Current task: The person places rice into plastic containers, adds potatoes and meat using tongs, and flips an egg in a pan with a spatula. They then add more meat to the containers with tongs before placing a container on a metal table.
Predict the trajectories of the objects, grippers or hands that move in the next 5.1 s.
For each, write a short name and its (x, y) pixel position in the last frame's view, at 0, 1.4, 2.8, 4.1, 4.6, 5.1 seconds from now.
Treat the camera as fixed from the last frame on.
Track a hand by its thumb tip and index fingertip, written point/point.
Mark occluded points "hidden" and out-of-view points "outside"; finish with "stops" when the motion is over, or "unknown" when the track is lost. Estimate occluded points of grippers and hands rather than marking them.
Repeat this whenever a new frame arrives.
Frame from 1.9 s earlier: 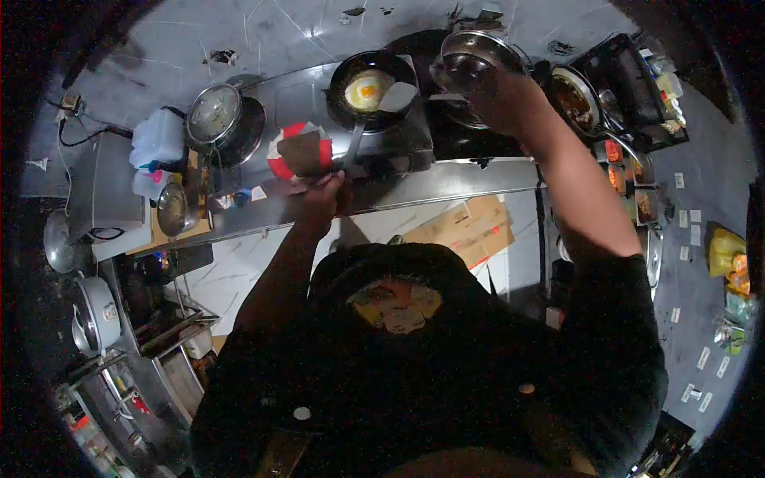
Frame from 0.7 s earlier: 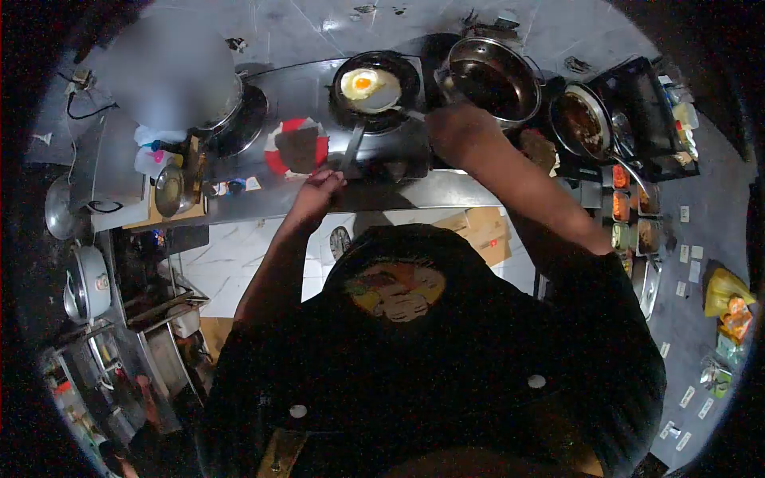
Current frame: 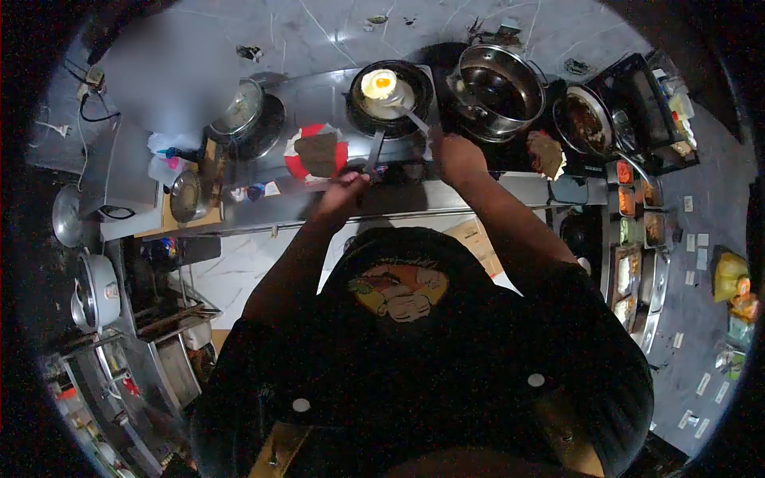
left hand: (368, 173)/(368, 185) (366, 173)/(365, 189) (350, 199)/(354, 211) (459, 275)/(446, 274) (573, 266)/(568, 258) (630, 262)/(631, 256)
right hand: (436, 141)/(440, 142) (429, 144)/(434, 130) (454, 170)/(441, 183) (559, 340)/(555, 340) (538, 355)/(537, 351) (564, 352)/(559, 352)

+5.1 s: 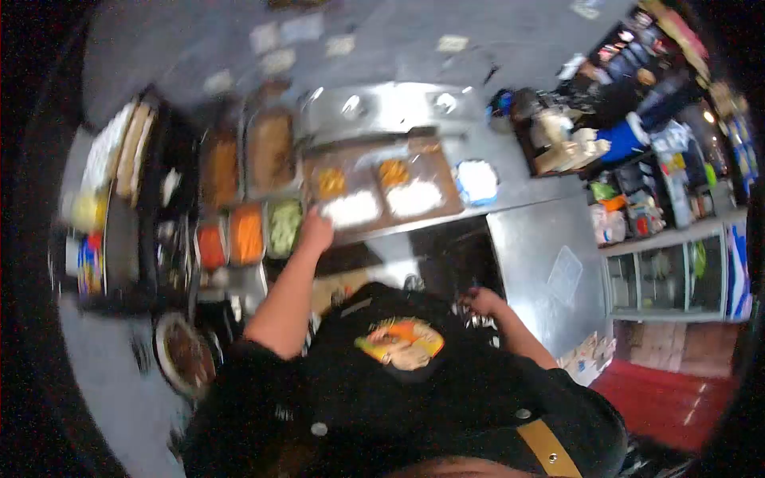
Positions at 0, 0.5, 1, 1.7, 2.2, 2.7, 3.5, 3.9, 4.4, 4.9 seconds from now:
clear meal container with rice, potatoes and beef: (345, 195) (339, 203) (340, 217) (275, 248) (263, 238) (258, 228) (239, 185) (242, 169) (249, 169) (251, 171)
black-tipped metal tongs: hidden hidden hidden (284, 136) (271, 146) (272, 146) (233, 100) (242, 139) (252, 142) (251, 142)
left hand: (327, 213)/(319, 202) (323, 199)/(316, 200) (312, 208)/(314, 206) (250, 262)/(262, 252) (230, 253)/(252, 239) (224, 240)/(248, 226) (211, 201)/(235, 185) (212, 181)/(236, 165) (217, 180)/(242, 166) (216, 180)/(243, 168)
right hand: (463, 296)/(463, 295) (480, 238)/(479, 239) (480, 216)/(477, 213) (315, 138)/(314, 130) (297, 147)/(300, 140) (300, 143)/(302, 139) (304, 78)/(302, 69) (305, 120)/(296, 110) (313, 122)/(304, 117) (310, 131)/(298, 125)

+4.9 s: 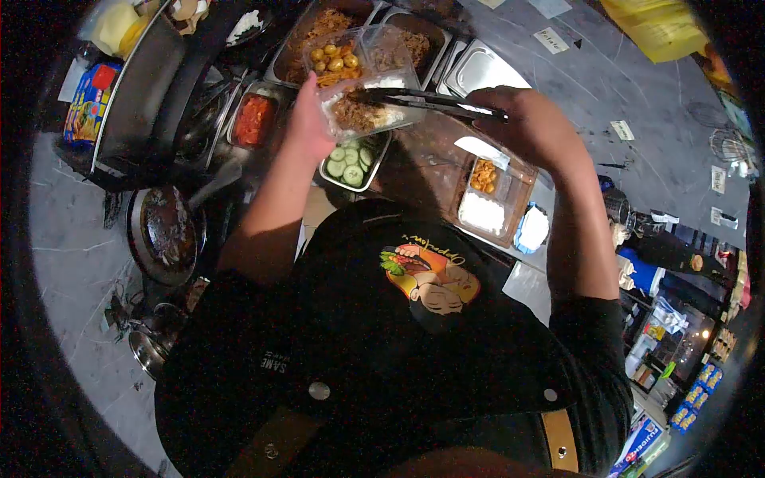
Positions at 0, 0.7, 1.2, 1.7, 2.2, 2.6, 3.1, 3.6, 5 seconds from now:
clear meal container with rice, potatoes and beef: (362, 84) (360, 80) (360, 80) (369, 82) (336, 84) (313, 102) (312, 91) (335, 68) (371, 79)
black-tipped metal tongs: (430, 102) (431, 117) (437, 107) (421, 101) (465, 87) (422, 85) (441, 73) (471, 64) (457, 102)
left hand: (314, 68)/(355, 73) (313, 69)/(354, 72) (316, 70)/(357, 76) (320, 67)/(361, 75) (288, 79)/(329, 80) (266, 100)/(305, 99) (268, 87)/(307, 88) (289, 68)/(327, 67) (319, 63)/(357, 65)
right hand: (483, 125)/(471, 101) (491, 122)/(479, 103) (494, 118)/(480, 94) (480, 113)/(463, 91) (502, 110)/(496, 88) (441, 94)/(445, 83) (469, 87)/(469, 78) (517, 95)/(515, 77) (511, 126)/(504, 103)

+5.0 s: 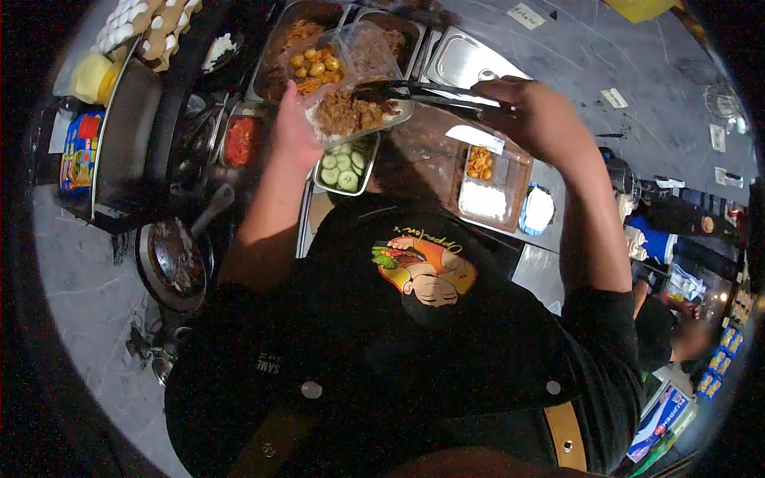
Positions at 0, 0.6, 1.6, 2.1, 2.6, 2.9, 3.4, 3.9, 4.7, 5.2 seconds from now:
black-tipped metal tongs: (433, 96) (438, 117) (448, 113) (437, 102) (450, 117) (449, 126) (455, 115) (441, 109) (431, 116) (456, 108)
left hand: (292, 78)/(331, 73) (297, 78)/(338, 79) (298, 78)/(338, 82) (304, 76)/(346, 82) stops
right hand: (492, 112)/(482, 89) (507, 126)/(492, 105) (511, 125)/(497, 103) (502, 116)/(489, 94) (517, 132)/(503, 111) (521, 141)/(506, 119) (516, 134)/(506, 115) (500, 126)/(491, 105) (496, 135)/(483, 112) (505, 144)/(502, 125)

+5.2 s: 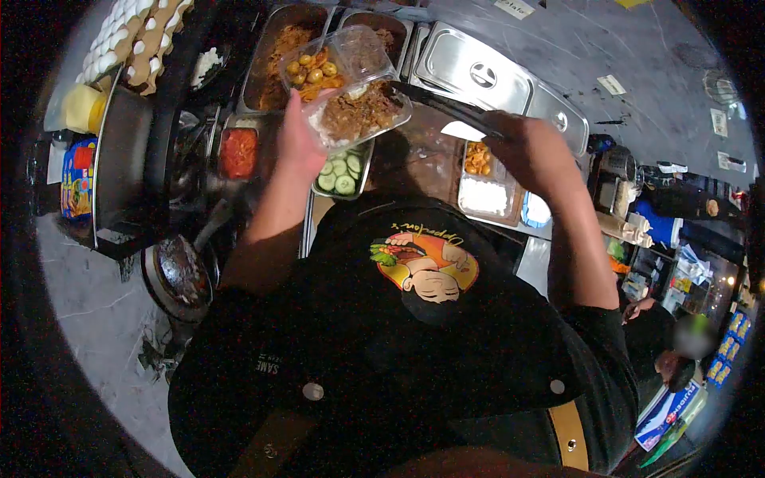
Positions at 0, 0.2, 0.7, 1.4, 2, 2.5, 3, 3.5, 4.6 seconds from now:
clear meal container with rice, potatoes and beef: (345, 90) (346, 91) (351, 95) (370, 104) (404, 155) (413, 157) stops
clear meal container with rice, potatoes and pork: (486, 183) (486, 183) (486, 183) (486, 183) (486, 183) (486, 183) (502, 189) (509, 194) (313, 190)
black-tipped metal tongs: (447, 108) (442, 121) (434, 126) (456, 144) (535, 186) (545, 207) (560, 221) (556, 226) (321, 38)
left hand: (296, 88)/(338, 87) (292, 89)/(335, 87) (296, 89)/(340, 92) (322, 91)/(363, 99) (389, 134)/(407, 142) (426, 157)/(412, 145) (478, 178)/(462, 188) (480, 178)/(476, 176) (287, 211)/(289, 193)
right hand: (499, 142)/(495, 122) (487, 151)/(484, 130) (488, 151)/(481, 128) (518, 164)/(509, 142) (561, 213)/(557, 197) (561, 231)/(557, 217) (568, 243)/(566, 228) (566, 249)/(564, 233) (335, 37)/(341, 24)

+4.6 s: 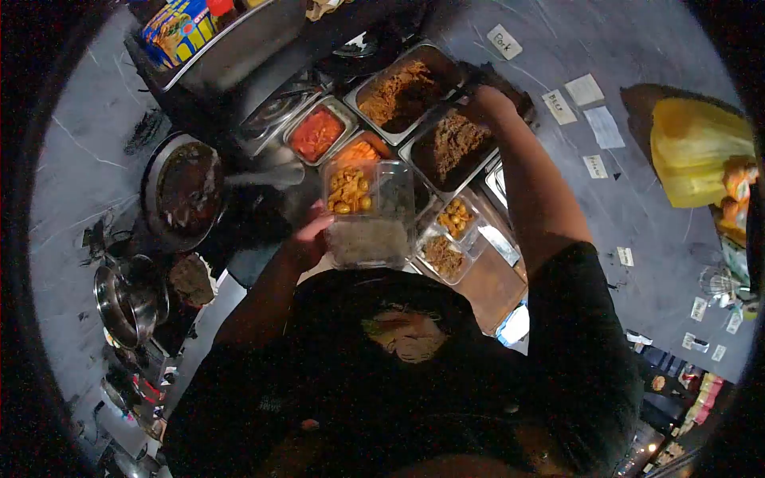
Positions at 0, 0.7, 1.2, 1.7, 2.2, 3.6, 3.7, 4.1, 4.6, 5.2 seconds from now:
clear meal container with rice, potatoes and pork: (369, 214) (372, 161) (376, 128) (387, 120) (399, 129) (421, 140) (421, 141) (422, 141) (421, 143) (388, 148)
black-tipped metal tongs: (445, 96) (446, 86) (481, 76) (475, 131) (473, 163) (480, 173) (472, 182) (467, 195) (472, 196) (496, 142)
left hand: (329, 215)/(339, 200) (335, 162)/(353, 158) (340, 132)/(359, 131) (351, 122)/(367, 121) (360, 127)/(371, 123) (376, 127)/(394, 129) (377, 128)/(394, 129) (378, 127)/(396, 126) (375, 130)/(394, 130) (350, 142)/(364, 137)
right hand: (457, 103)/(465, 96) (463, 90)/(466, 85) (496, 91)/(500, 73) (519, 155)/(512, 132) (521, 181)/(514, 157) (528, 197)/(521, 177) (525, 208)/(520, 186) (522, 216)/(515, 192) (519, 218)/(514, 196) (527, 171)/(529, 153)

